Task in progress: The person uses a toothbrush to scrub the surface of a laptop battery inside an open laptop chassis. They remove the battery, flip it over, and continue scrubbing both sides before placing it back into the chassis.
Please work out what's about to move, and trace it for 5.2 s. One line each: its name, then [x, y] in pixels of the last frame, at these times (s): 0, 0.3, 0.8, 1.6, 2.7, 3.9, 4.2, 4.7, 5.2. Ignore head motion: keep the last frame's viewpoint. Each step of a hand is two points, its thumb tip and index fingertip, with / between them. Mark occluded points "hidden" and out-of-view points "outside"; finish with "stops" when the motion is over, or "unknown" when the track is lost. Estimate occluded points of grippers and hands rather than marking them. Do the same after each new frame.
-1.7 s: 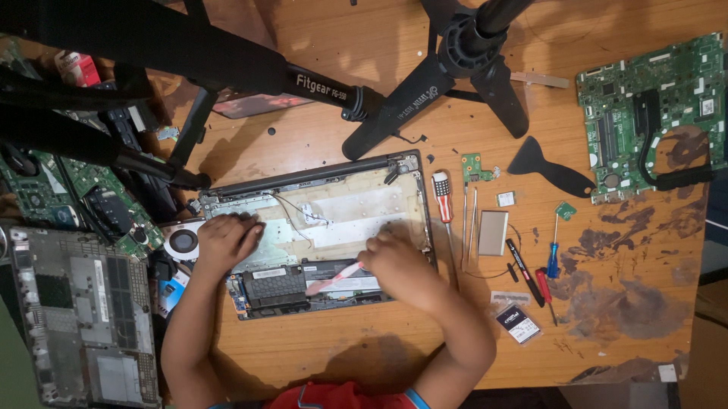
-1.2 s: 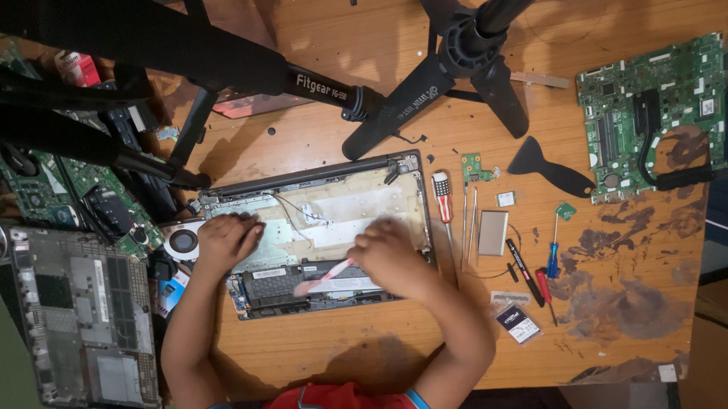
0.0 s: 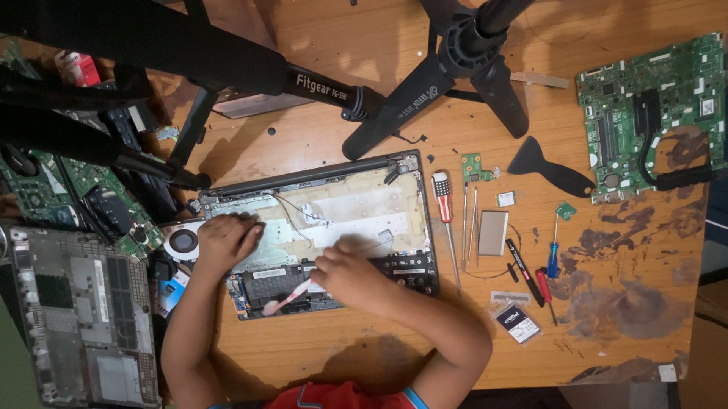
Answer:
pink and white toothbrush: [305, 285] [316, 264] [297, 292] [297, 278] [314, 288] [355, 303] [358, 326] [370, 316] [378, 313]
right hand: [321, 278]/[315, 270] [330, 265]/[327, 256] [318, 288]/[313, 281] [314, 282]/[308, 274] [321, 281]/[331, 279] [387, 312]/[386, 306] [380, 328]/[383, 327] [395, 321]/[399, 322] [388, 318]/[405, 315]

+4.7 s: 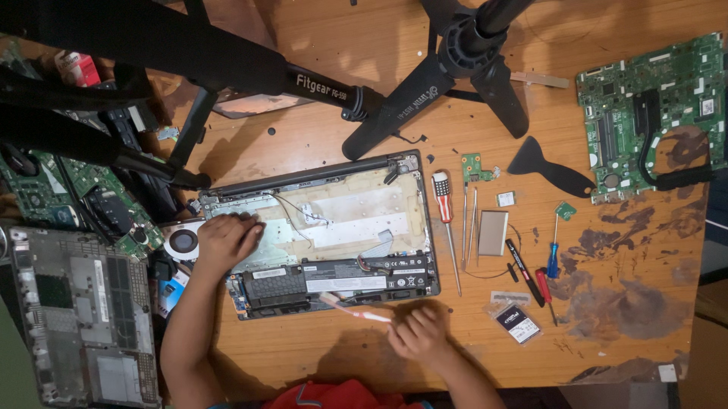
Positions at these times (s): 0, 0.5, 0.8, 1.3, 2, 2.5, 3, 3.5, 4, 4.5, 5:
pink and white toothbrush: [371, 316] [379, 313] [384, 311] [381, 313] [380, 318] [379, 319] [382, 316] [395, 305] [402, 297] [410, 301] [410, 319]
right hand: [395, 321]/[400, 322] [388, 318]/[406, 315] [398, 319]/[417, 320] [393, 324]/[412, 321] [392, 327]/[413, 326] [389, 328]/[411, 326] [393, 325]/[413, 325] [409, 316]/[426, 326] [415, 313]/[430, 319] [424, 315]/[433, 312] [428, 320]/[433, 316]

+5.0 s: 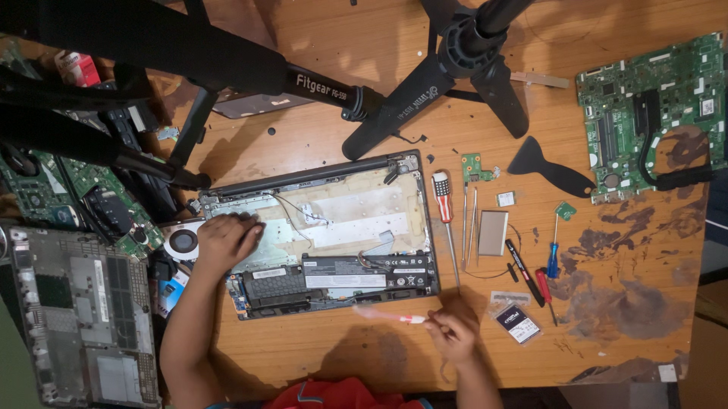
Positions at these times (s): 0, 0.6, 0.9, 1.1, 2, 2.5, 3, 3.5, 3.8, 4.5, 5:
pink and white toothbrush: [409, 319] [429, 284] [420, 286] [437, 278] [449, 295] [439, 275] [431, 271] [431, 272] [434, 272] [461, 273] [471, 269]
black laptop battery: [365, 273] [365, 273] [365, 273] [365, 273] [365, 273] [365, 273] [365, 273] [365, 274] [365, 276] [362, 291] [345, 293]
left hand: [259, 224]/[252, 223] [259, 224]/[252, 223] [259, 224]/[253, 223] [259, 224]/[253, 223] [260, 224]/[253, 223] [258, 225]/[251, 223] [328, 300]/[321, 258] [328, 293]/[320, 256] [330, 295]/[328, 258] [325, 292]/[317, 285] [296, 281]/[296, 279]
right hand: [428, 320]/[433, 316] [440, 301]/[449, 307] [437, 302]/[447, 305] [446, 296]/[456, 298] [468, 312]/[474, 305] [457, 292]/[462, 291] [446, 287]/[453, 286] [447, 288]/[455, 289] [449, 288]/[456, 289] [475, 296]/[483, 295] [481, 297]/[490, 294]

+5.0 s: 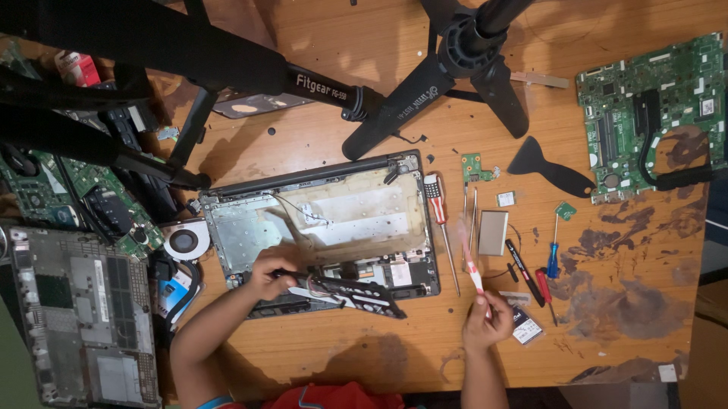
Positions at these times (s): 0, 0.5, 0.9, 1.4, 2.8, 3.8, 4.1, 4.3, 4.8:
pink and white toothbrush: [472, 269] [473, 260] [470, 257] [469, 256] [469, 255] [469, 256] [469, 256] [468, 255] [460, 251]
black laptop battery: [346, 293] [320, 282] [336, 284] [342, 273] [339, 237] stops
left hand: [297, 282]/[297, 280] [277, 270]/[282, 270] [288, 273]/[288, 274] [295, 268]/[293, 263] [302, 267]/[299, 263] [314, 257]/[304, 245] [315, 257]/[308, 236] [320, 259]/[309, 234] [272, 222]/[264, 218]
right hand: [482, 298]/[490, 295] [482, 288]/[489, 283] [478, 282]/[488, 279] [477, 280]/[488, 278] [475, 280]/[486, 279] stops

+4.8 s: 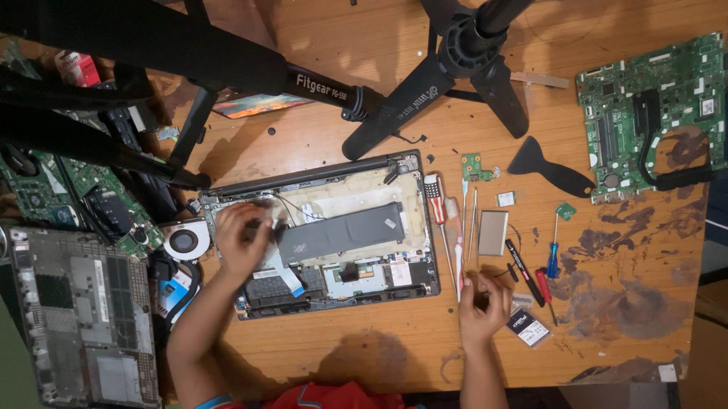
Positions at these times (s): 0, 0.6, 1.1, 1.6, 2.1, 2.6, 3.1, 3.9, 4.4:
white ribbon cable with blue tip: [281, 268] [281, 268] [280, 259] [258, 257] [294, 325] [287, 283] [311, 235] [317, 238] [317, 238]
left hand: [272, 221]/[263, 217] [251, 255]/[258, 234] [250, 254]/[251, 240] [249, 259]/[246, 257] [271, 293]/[268, 306] [265, 270]/[266, 277] [277, 234]/[273, 236] [278, 245]/[271, 241] [273, 231]/[269, 220]
right hand: [471, 280]/[481, 275] [472, 280]/[481, 275] [472, 280]/[481, 275] [469, 285]/[477, 282] [380, 339]/[385, 331] [313, 322]/[304, 274] [342, 237]/[345, 229] [353, 232]/[354, 227] [352, 233]/[351, 228]

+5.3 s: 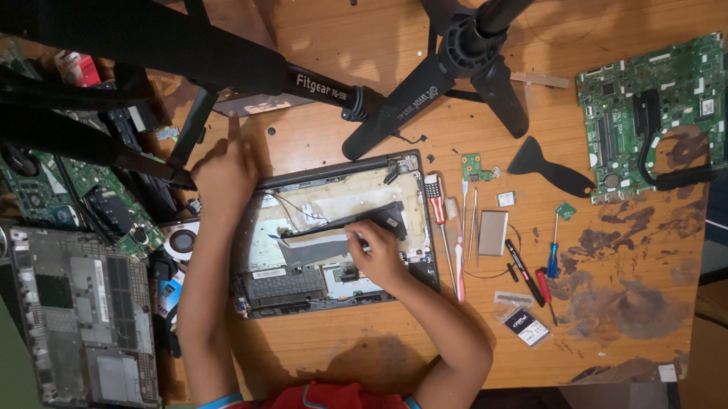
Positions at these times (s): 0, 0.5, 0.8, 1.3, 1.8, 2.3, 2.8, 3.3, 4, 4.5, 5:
left hand: [244, 145]/[231, 117] [294, 236]/[283, 221] [292, 235]/[281, 235] [277, 241]/[275, 237] [275, 238]/[279, 238] [266, 215]/[267, 207] [238, 155]/[230, 113] [241, 151]/[235, 112] [214, 117]/[207, 107] [214, 111]/[218, 113] [214, 114]/[221, 118]

